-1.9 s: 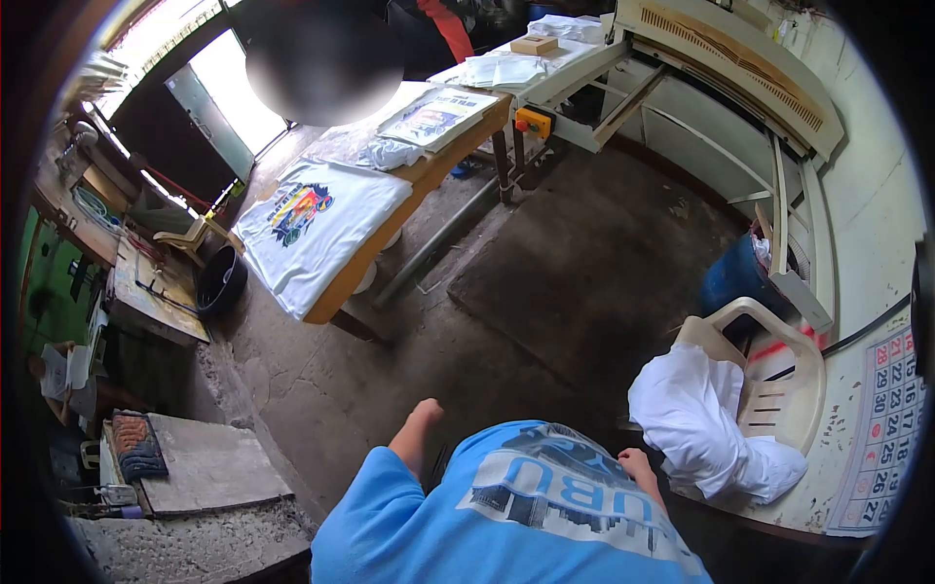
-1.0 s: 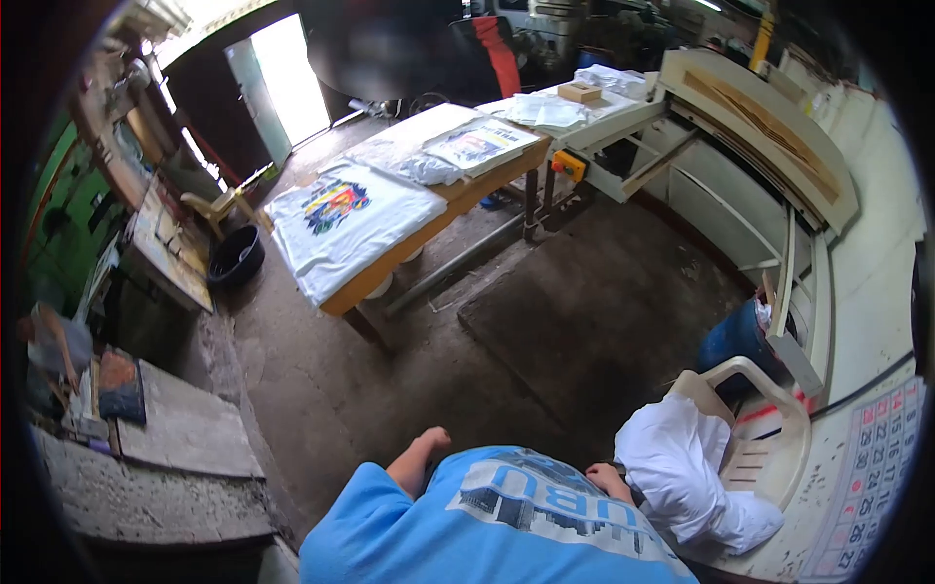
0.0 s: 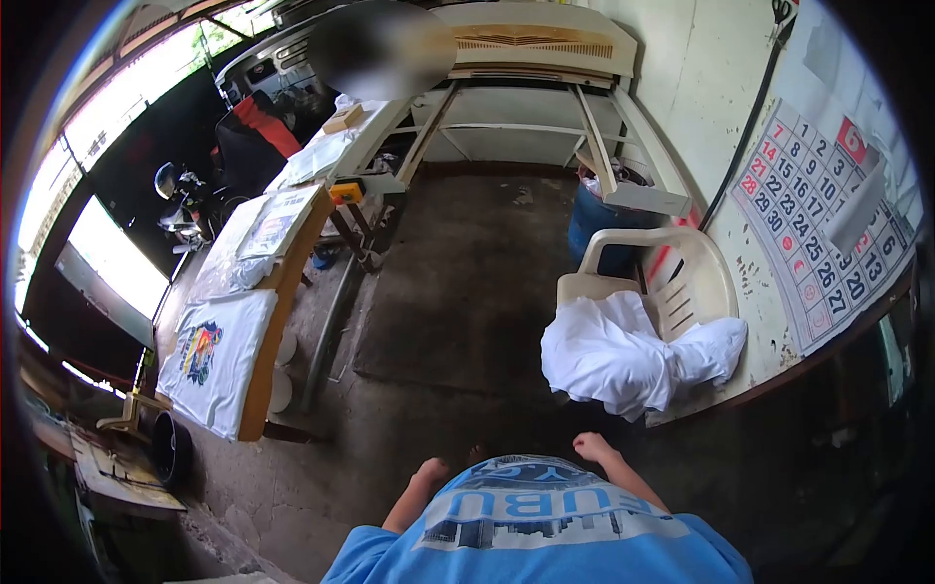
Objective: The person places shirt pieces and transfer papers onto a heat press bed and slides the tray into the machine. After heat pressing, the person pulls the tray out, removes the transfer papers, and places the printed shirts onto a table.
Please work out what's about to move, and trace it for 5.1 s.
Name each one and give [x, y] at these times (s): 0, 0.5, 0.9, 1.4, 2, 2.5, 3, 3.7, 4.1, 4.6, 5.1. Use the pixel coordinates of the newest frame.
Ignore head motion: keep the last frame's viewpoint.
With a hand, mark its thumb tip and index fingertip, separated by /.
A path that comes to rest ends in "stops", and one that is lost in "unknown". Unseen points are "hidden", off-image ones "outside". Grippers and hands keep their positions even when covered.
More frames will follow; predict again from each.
left hand: [452, 472]/[450, 469] [464, 498]/[463, 495] [450, 521]/[448, 520] [438, 544]/[438, 540] [374, 526]/[375, 524] [470, 464]/[470, 439] [520, 476]/[527, 480] [426, 323]/[428, 323] [406, 165]/[406, 155] [409, 179]/[399, 184] [402, 177]/[397, 181]
right hand: [576, 447]/[574, 446] [617, 504]/[616, 502] [591, 479]/[587, 480] [585, 496]/[584, 497] [477, 474]/[474, 470] [545, 474]/[547, 479] [553, 485]/[551, 486] [583, 297]/[582, 295] [597, 179]/[600, 168] [617, 193]/[629, 194] [618, 180]/[630, 191]

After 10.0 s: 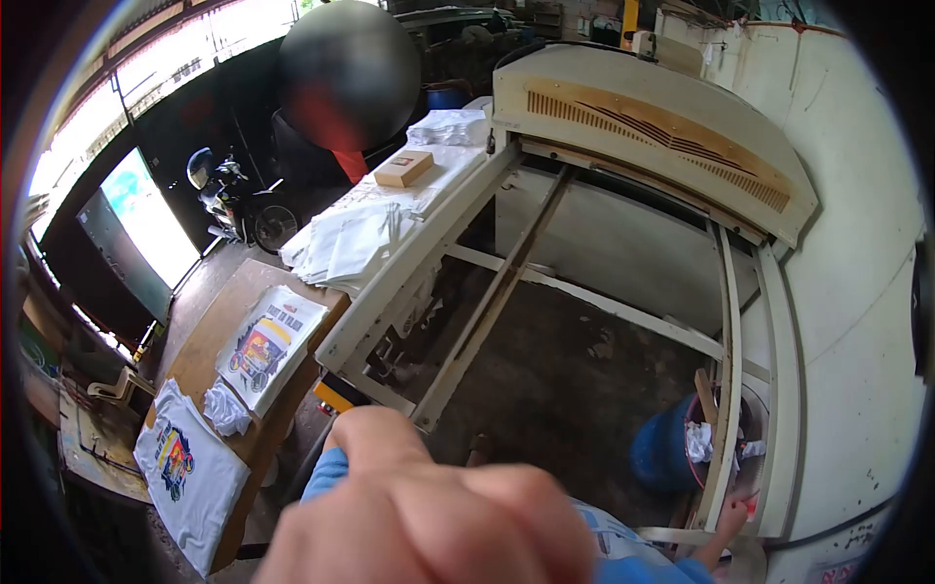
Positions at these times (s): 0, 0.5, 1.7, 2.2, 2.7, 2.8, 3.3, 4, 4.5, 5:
left hand: outside [431, 385]/[422, 386] [444, 411]/[422, 407] unknown

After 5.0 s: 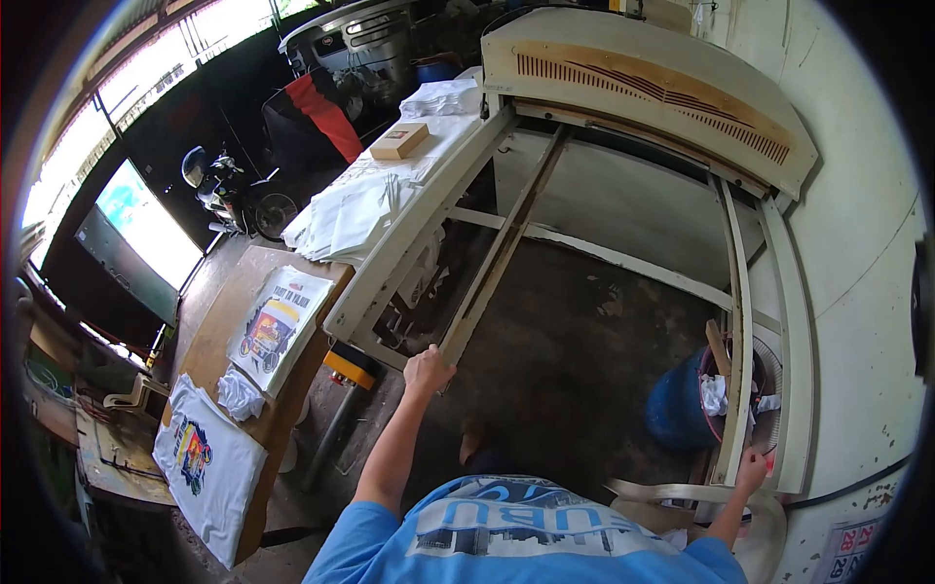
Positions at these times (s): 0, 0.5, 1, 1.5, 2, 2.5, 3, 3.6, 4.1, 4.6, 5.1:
left hand: [454, 368]/[433, 358] [452, 364]/[434, 358] [451, 367]/[432, 358] [452, 363]/[433, 357] [451, 360]/[434, 357] [449, 360]/[433, 355] [447, 363]/[433, 358] [428, 329]/[416, 307] [395, 309]/[378, 289] [395, 336]/[363, 326] [375, 321]/[343, 316]

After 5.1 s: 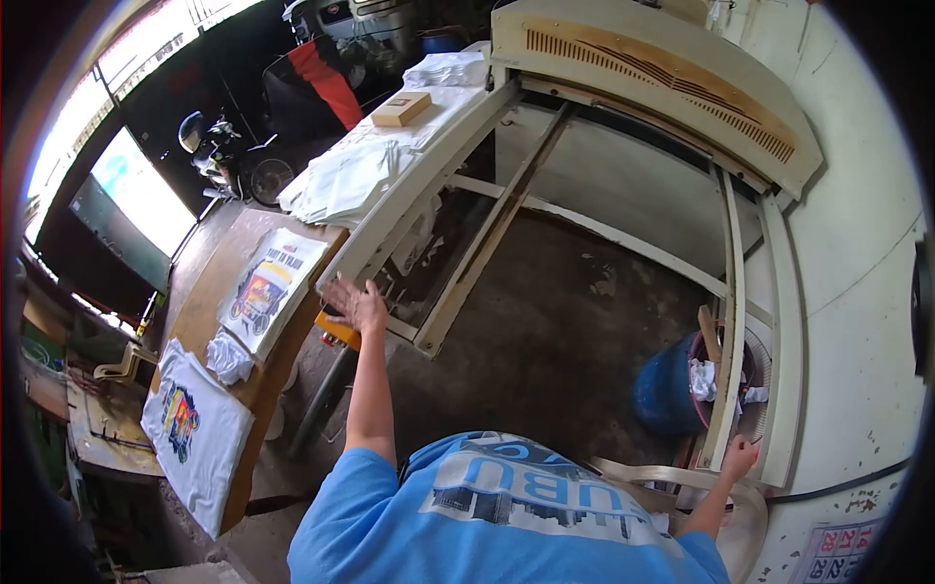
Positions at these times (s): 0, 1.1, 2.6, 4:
left hand: [369, 282]/[337, 276] [377, 300]/[355, 292] [399, 316]/[387, 311] [397, 316]/[394, 315]

